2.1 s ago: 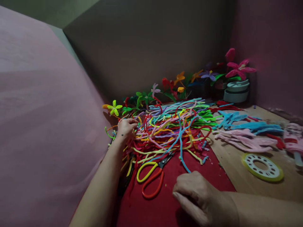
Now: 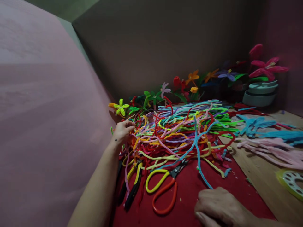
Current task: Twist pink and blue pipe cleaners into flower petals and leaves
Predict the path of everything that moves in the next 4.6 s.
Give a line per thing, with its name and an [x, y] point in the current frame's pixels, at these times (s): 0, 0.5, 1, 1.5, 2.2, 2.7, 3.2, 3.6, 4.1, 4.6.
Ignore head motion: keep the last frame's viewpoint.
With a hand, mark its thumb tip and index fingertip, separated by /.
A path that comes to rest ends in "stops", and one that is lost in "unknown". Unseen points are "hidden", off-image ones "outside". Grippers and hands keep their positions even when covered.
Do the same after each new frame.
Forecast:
turquoise pipe cleaner: hidden hidden hidden hidden hidden hidden hidden [143, 130] [143, 131] [130, 130]
pile of multicolored pipe cleaners: [173, 134] [174, 135] [170, 131] [170, 129] [171, 130] [170, 132] [170, 133] [169, 133] stops
left hand: [135, 127]/[135, 126] [145, 135]/[144, 132] [148, 156]/[151, 146] [136, 142]/[139, 142] [138, 150]/[145, 150] [141, 152]/[143, 156] [142, 152]/[145, 155] [142, 149]/[146, 150] [138, 134]/[140, 129] [117, 130]/[118, 132]
right hand: [201, 210]/outside [203, 210]/[202, 224] [152, 157]/[149, 162] [149, 142]/[150, 141] [151, 135]/[148, 135] [150, 136]/[148, 138] [149, 135]/[149, 134] [150, 131]/[149, 131] [149, 132]/[149, 129] [151, 130]/[149, 130]

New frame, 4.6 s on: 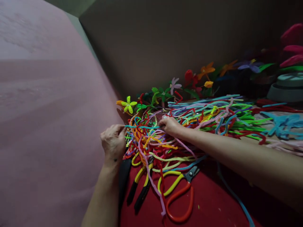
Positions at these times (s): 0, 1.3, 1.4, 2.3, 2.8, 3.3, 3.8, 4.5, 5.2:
light blue pipe cleaner: [220, 170] [220, 170] [220, 170] [220, 170] [220, 170] [220, 170] [220, 170] [225, 181] [232, 171]
turquoise pipe cleaner: [140, 127] [184, 85] [206, 51] [219, 44] [224, 102] [269, 117] [273, 99] hidden hidden
pile of multicolored pipe cleaners: [180, 131] [187, 134] [188, 135] [188, 135] [188, 135] [188, 135] [188, 135] [188, 135] [180, 134]
right hand: [161, 128]/[158, 128] [177, 67]/[177, 62] [174, 73]/[173, 70] [193, 73]/[185, 81] [274, 107]/[267, 110] outside outside [243, 186]/[221, 183] [253, 194]/[230, 188]

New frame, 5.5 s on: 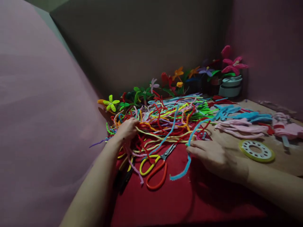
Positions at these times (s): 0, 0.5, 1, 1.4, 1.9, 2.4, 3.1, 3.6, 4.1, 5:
light blue pipe cleaner: [190, 140] [187, 134] [197, 129] [202, 128] [204, 129] [183, 124] [133, 122] [140, 127] [147, 125] [170, 121]
left hand: [137, 128]/[141, 127] [137, 116]/[139, 115] [137, 115]/[139, 113] [139, 123]/[141, 118] [134, 129]/[135, 129] [130, 140]/[129, 139] [128, 137]/[129, 141] [140, 138]/[144, 131] unknown
right hand: [198, 151]/[187, 153] [194, 150]/[184, 150] [194, 145]/[187, 143] [195, 144]/[194, 148] [194, 143]/[193, 140] [179, 140]/[182, 153] [131, 141]/[129, 140] [136, 142]/[139, 143] [141, 138]/[142, 140] [139, 143]/[141, 146]

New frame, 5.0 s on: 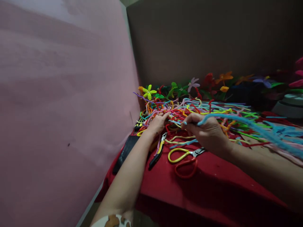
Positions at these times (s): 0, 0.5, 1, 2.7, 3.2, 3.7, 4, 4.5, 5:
light blue pipe cleaner: [223, 117] [259, 109] outside [208, 143] [233, 132] [233, 135] [232, 139] [227, 135] [238, 136]
light blue pipe cleaner: [176, 124] [201, 121] [239, 118] hidden hidden hidden hidden hidden hidden
pile of multicolored pipe cleaners: [194, 120] [194, 121] [194, 123] [267, 115] stops
left hand: [167, 123]/[172, 112] [164, 119]/[169, 108] [162, 124]/[168, 120] [202, 109]/[198, 110] [221, 136]/[220, 133] [202, 145]/[201, 147] [203, 151]/[199, 157] [201, 140]/[195, 138] [200, 117]/[197, 122]

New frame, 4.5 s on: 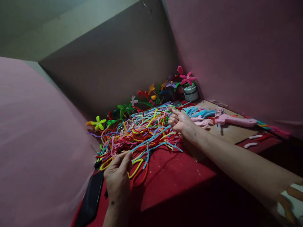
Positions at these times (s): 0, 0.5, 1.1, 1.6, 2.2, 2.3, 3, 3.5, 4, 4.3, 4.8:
light blue pipe cleaner: [151, 139] [148, 140] [152, 125] [144, 131] [143, 134] [141, 134] [140, 139] [140, 137] [141, 129] [139, 131] [138, 131]
left hand: [132, 154]/[131, 154] [114, 143]/[115, 148] [155, 126]/[156, 123] [137, 124]/[135, 126] [135, 125]/[136, 127] [134, 125]/[135, 127] [131, 127]/[131, 129] [130, 127]/[129, 129] [151, 132]/[153, 133] [146, 131]/[149, 132] [145, 131]/[147, 134]
right hand: [172, 109]/[172, 110] [166, 110]/[165, 112] [154, 125]/[151, 122] [150, 136]/[150, 141] [148, 139]/[147, 143] [147, 140]/[147, 143] [146, 143]/[142, 146] [148, 143]/[153, 148] [150, 136]/[154, 142] [152, 137]/[150, 138] [149, 143]/[148, 146]

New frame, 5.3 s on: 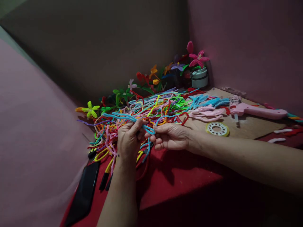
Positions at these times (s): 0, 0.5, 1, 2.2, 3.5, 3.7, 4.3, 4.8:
light blue pipe cleaner: [133, 119] [134, 119] [137, 121] [141, 121] [149, 129] [157, 129] [151, 137] [151, 132]
left hand: [143, 120]/[146, 123] [147, 121]/[149, 125] [147, 122]/[148, 127] [148, 121]/[149, 127] [151, 129]/[153, 129] [150, 130]/[155, 128] [154, 133]/[148, 140] [150, 129]/[152, 127]
right hand: [154, 130]/[152, 131] [152, 136]/[154, 134] [152, 135]/[159, 141] [151, 134]/[152, 136] [153, 130]/[156, 133] [155, 133]/[157, 135] [157, 134]/[156, 138] [154, 128]/[155, 132]

